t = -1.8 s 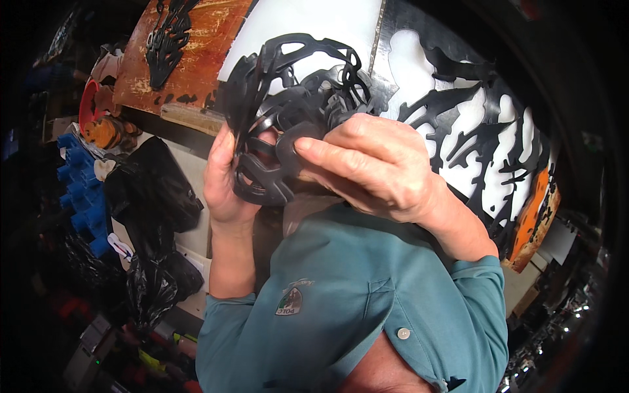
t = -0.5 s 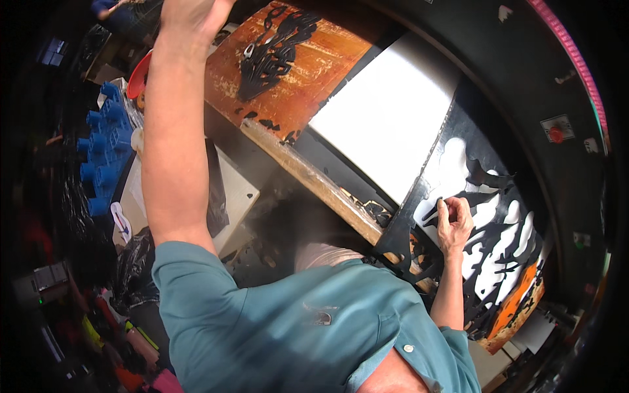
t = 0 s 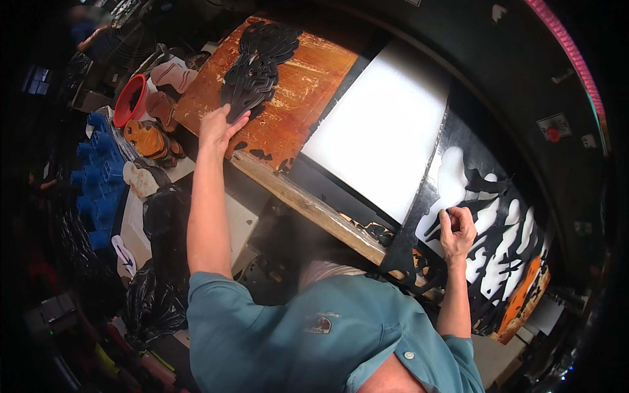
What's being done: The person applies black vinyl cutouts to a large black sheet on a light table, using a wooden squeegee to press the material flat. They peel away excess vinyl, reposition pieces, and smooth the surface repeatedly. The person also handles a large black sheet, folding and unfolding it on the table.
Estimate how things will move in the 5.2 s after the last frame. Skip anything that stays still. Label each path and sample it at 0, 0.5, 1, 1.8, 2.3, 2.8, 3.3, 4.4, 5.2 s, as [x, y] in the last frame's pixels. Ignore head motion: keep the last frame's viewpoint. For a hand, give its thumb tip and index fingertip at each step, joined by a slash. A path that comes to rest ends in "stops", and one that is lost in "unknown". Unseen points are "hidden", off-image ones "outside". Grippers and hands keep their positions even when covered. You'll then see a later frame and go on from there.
orange cutting die: [520, 295] [520, 295] [519, 287] [534, 311] [525, 296] [519, 263] [510, 274] [486, 203] [463, 194]
large black sheet: [470, 216] [470, 216] [471, 237] [457, 227] [450, 215] [445, 218] [446, 219] [444, 219] [435, 232]
left hand: [225, 106]/[234, 109] [364, 115]/[364, 102] [519, 216]/[524, 196] [491, 213]/[505, 193] [475, 262]/[495, 242] [443, 289]/[436, 287] [439, 203]/[457, 181] [428, 166]/[443, 148] [434, 167]/[442, 149]
right hand: [443, 213]/[449, 214] [456, 229]/[458, 225] [510, 310]/[524, 314] [529, 336]/[535, 310] [532, 320]/[530, 290] [502, 286]/[522, 281] [523, 307]/[530, 303] [474, 266]/[505, 227] [464, 256]/[495, 230]

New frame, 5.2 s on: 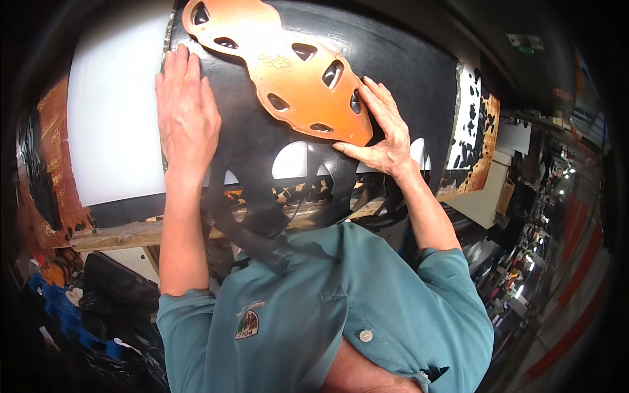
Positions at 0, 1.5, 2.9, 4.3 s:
orange cutting die: [285, 71] hidden [268, 69] [335, 54]
left hand: [201, 82]/[193, 55] [253, 200]/[244, 203] [220, 96]/[199, 72] [307, 89]/[306, 104]
right hand: [337, 143]/[358, 88] [434, 158]/[435, 159] [298, 137]/[310, 65] [368, 110]/[335, 45]

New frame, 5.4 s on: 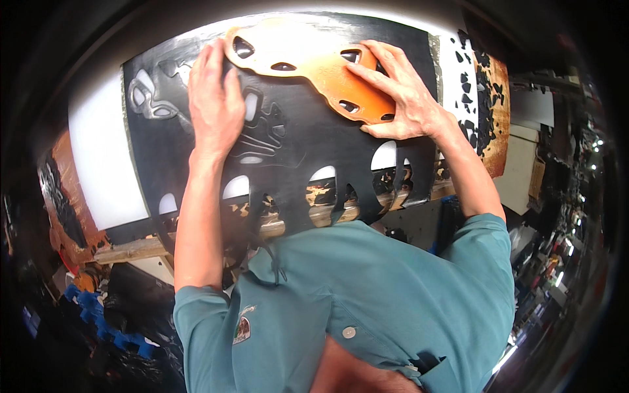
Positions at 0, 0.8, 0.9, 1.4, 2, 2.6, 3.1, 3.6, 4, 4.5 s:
orange cutting die: [313, 64] [315, 68] [314, 65] [342, 62] [342, 62] [342, 62] [342, 62] [322, 60] [405, 19] [487, 72]
black perforated cutout: hidden hidden hidden hidden hidden hidden hidden hidden [388, 67] [350, 67]
left hand: [230, 72]/[219, 39] [210, 85]/[211, 57] [210, 127]/[208, 101] [293, 199]/[295, 203] [289, 188]/[286, 193] [290, 190]/[285, 192] [299, 177]/[293, 163] [238, 84]/[216, 62] [232, 83]/[211, 62] [326, 85]/[296, 72]
right hand: [371, 120]/[351, 66] [385, 122]/[414, 73] [386, 122]/[420, 79] [497, 88]/[489, 91] [420, 140]/[422, 144] [427, 141]/[427, 144] [413, 119]/[429, 98] [364, 121]/[351, 54] [444, 102]/[431, 25] [510, 137]/[492, 89]

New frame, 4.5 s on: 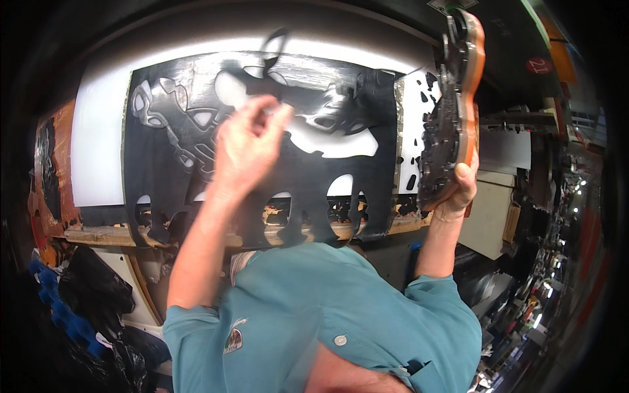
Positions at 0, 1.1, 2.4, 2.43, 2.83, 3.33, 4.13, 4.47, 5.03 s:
orange cutting die: [454, 110] [419, 115] [413, 128] stops
black perforated cutout: [310, 98] [290, 110] [296, 117] [295, 116] [295, 116] [300, 117] [301, 120] [298, 123] [209, 103]
left hand: [284, 112]/[263, 99] [301, 136]/[302, 118] [322, 189]/[307, 160] [322, 189]/[306, 162] [309, 177]/[294, 178] [306, 190]/[291, 177] [293, 183]/[286, 186] [307, 174]/[305, 170] [158, 153]/[175, 169]
right hand: [459, 164]/[449, 121] [398, 142]/[428, 123] [340, 176]/[324, 151] [337, 177]/[319, 159] [329, 171]/[309, 172] [320, 162]/[307, 165] [313, 174]/[311, 170] [304, 180]/[304, 177] [440, 116]/[428, 117]

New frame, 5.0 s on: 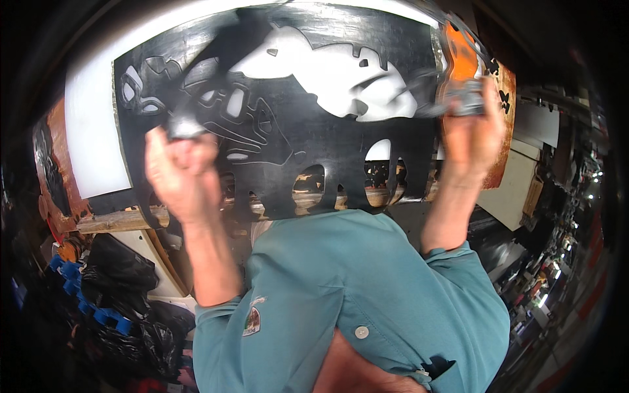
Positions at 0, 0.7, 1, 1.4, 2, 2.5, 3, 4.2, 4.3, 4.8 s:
large black sheet: [285, 123] [285, 123] [285, 123] [285, 123] [260, 154] [229, 157] stops
black perforated cutout: [216, 110] [216, 110] [216, 110] [216, 110] [216, 110] [225, 91] [221, 92] [236, 86] [234, 94] [232, 106]
black perforated cutout: [211, 64] [229, 92] [228, 97] [230, 98] [225, 97] [222, 87] [202, 97] [205, 81] [197, 94] [196, 113]
left hand: [156, 133]/[179, 148] [238, 202]/[239, 177] [234, 197]/[241, 174] [230, 200]/[229, 178] [227, 182]/[240, 179] [238, 195]/[238, 181] [254, 134]/[224, 131] [152, 170]/[170, 167] [189, 159]/[198, 150] [237, 146]/[230, 139]
right hand: [490, 85]/[478, 83] [278, 137]/[264, 126] [280, 153]/[265, 133] [289, 156]/[265, 130] [284, 158]/[260, 131] [276, 102]/[277, 106] [259, 102]/[263, 136] [285, 60]/[258, 86] [263, 80]/[242, 105] [243, 135]/[241, 134]

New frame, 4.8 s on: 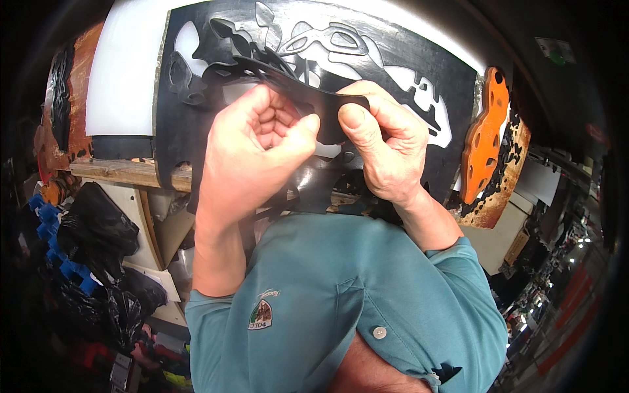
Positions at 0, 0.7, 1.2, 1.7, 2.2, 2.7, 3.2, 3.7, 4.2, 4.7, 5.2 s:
black perforated cutout: [285, 86] [281, 88] [280, 96] [294, 79] [387, 40] [375, 73] [420, 71] [308, 106] [233, 135] hidden [70, 88]
black perforated cutout: [285, 74] [281, 78] [284, 83] [300, 60] [379, 22] [366, 57] [412, 51] [316, 89] [233, 119] hidden [65, 85]
left hand: [315, 121]/[305, 113] [305, 123]/[305, 101] [299, 128]/[298, 119] [249, 120]/[256, 134] [172, 147]/[172, 153] [392, 135]/[366, 115] [338, 180]/[347, 159] [293, 189]/[319, 160] [175, 178]/[200, 160] unknown
right hand: [336, 112]/[327, 111] [329, 105]/[314, 109] [327, 112]/[318, 111] [367, 73]/[350, 98] [470, 61]/[443, 48] [435, 95]/[406, 93] [500, 87]/[468, 81] [339, 225]/[337, 204] [381, 86]/[379, 83] [396, 89]/[391, 89] [404, 89]/[402, 94]

